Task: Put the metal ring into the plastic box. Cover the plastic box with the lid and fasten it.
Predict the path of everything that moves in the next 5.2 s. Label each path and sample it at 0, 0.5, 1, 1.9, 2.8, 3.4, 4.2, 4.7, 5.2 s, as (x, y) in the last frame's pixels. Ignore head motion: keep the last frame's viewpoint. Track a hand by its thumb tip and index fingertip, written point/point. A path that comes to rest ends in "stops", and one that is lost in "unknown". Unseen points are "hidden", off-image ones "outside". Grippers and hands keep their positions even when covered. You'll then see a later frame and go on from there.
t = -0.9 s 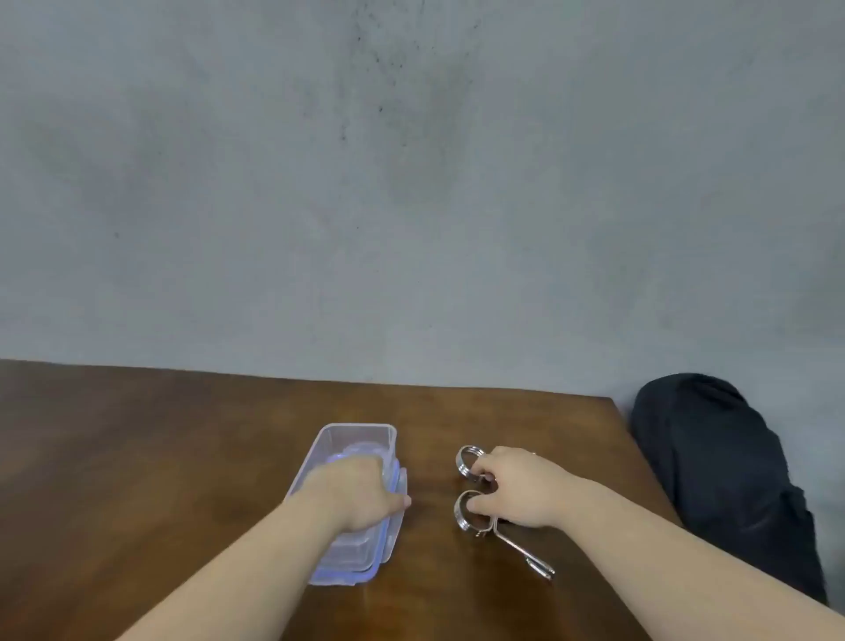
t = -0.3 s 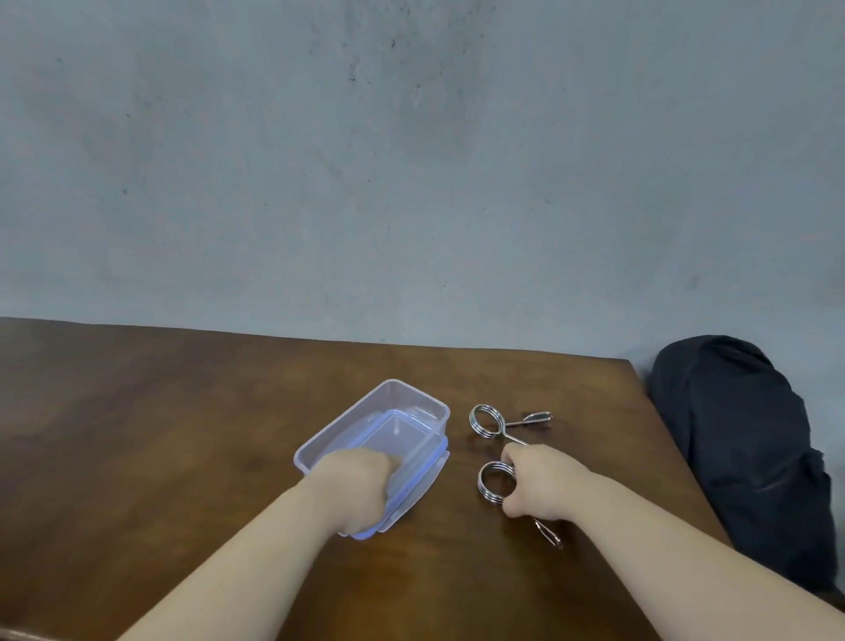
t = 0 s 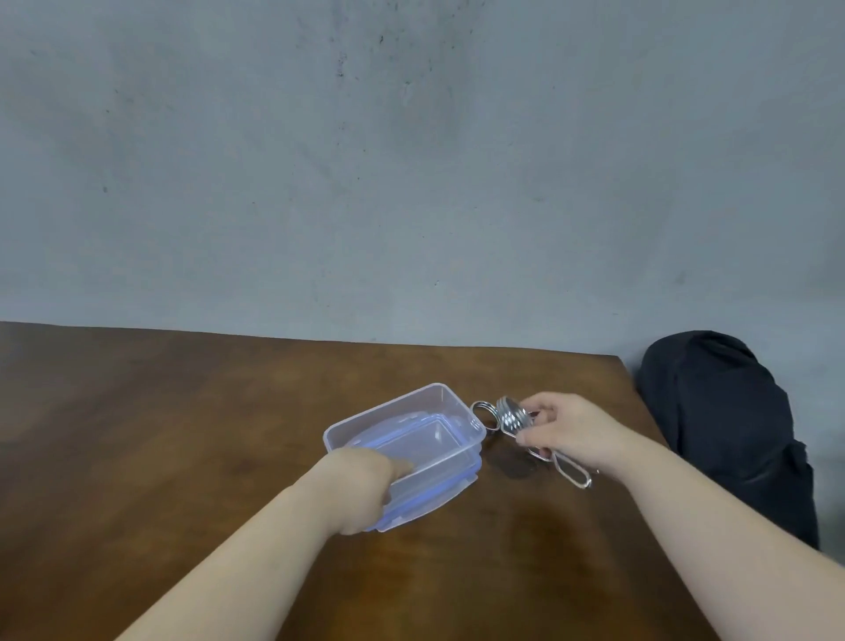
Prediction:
clear plastic box: (404, 447) (455, 455) (451, 454) (457, 453) (457, 453) (457, 453) (460, 443) (480, 411) (472, 437)
clear lid with blue rim: (412, 470) (459, 477) (452, 476) (457, 470) (457, 470) (457, 470) (457, 467) (481, 480) (464, 459)
metal spring ring with handles: (533, 432) (485, 422) (427, 460) (431, 453) (431, 453) (431, 453) (429, 446) (450, 408) (451, 440)
metal spring ring with handles: (498, 419) (498, 419) (498, 419) (512, 405) (476, 363) (453, 449) (458, 442) (481, 411) (480, 436)
left hand: (373, 489)/(412, 463) (436, 495)/(443, 433) (426, 516)/(399, 418) (413, 505)/(408, 410) (410, 503)/(417, 427) (409, 502)/(412, 423) (425, 512)/(408, 424) (421, 467)/(425, 477) (404, 379)/(399, 408)
right hand: (518, 442)/(515, 422) (481, 431)/(475, 421) (433, 471)/(430, 462) (507, 418)/(506, 387) (475, 377)/(447, 346) (450, 458)/(425, 429) (467, 467)/(484, 475) (487, 435)/(516, 440) (503, 425)/(500, 436)

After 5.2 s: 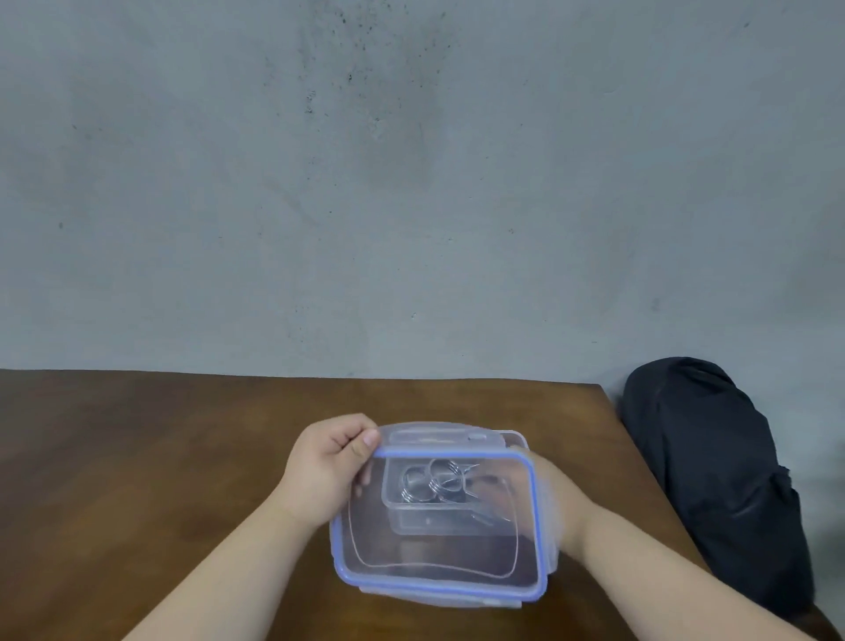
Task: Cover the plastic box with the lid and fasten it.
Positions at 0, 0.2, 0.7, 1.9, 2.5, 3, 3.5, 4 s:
clear lid with blue rim: (442, 519) (447, 486) (461, 451) (461, 469) stops
left hand: (375, 431)/(371, 462) (389, 405)/(385, 436) (395, 398)/(398, 403) (404, 448)/(404, 431) (407, 443)/(418, 418) (435, 522)/(448, 426) (434, 510)/(439, 423) (456, 538)/(433, 424)
right hand: (485, 473)/(482, 485) (538, 397)/(511, 418) (527, 402)/(518, 422) (519, 430)/(508, 417) (509, 430)/(491, 418) (489, 519)/(468, 419) (491, 516)/(464, 425) (485, 534)/(477, 428)

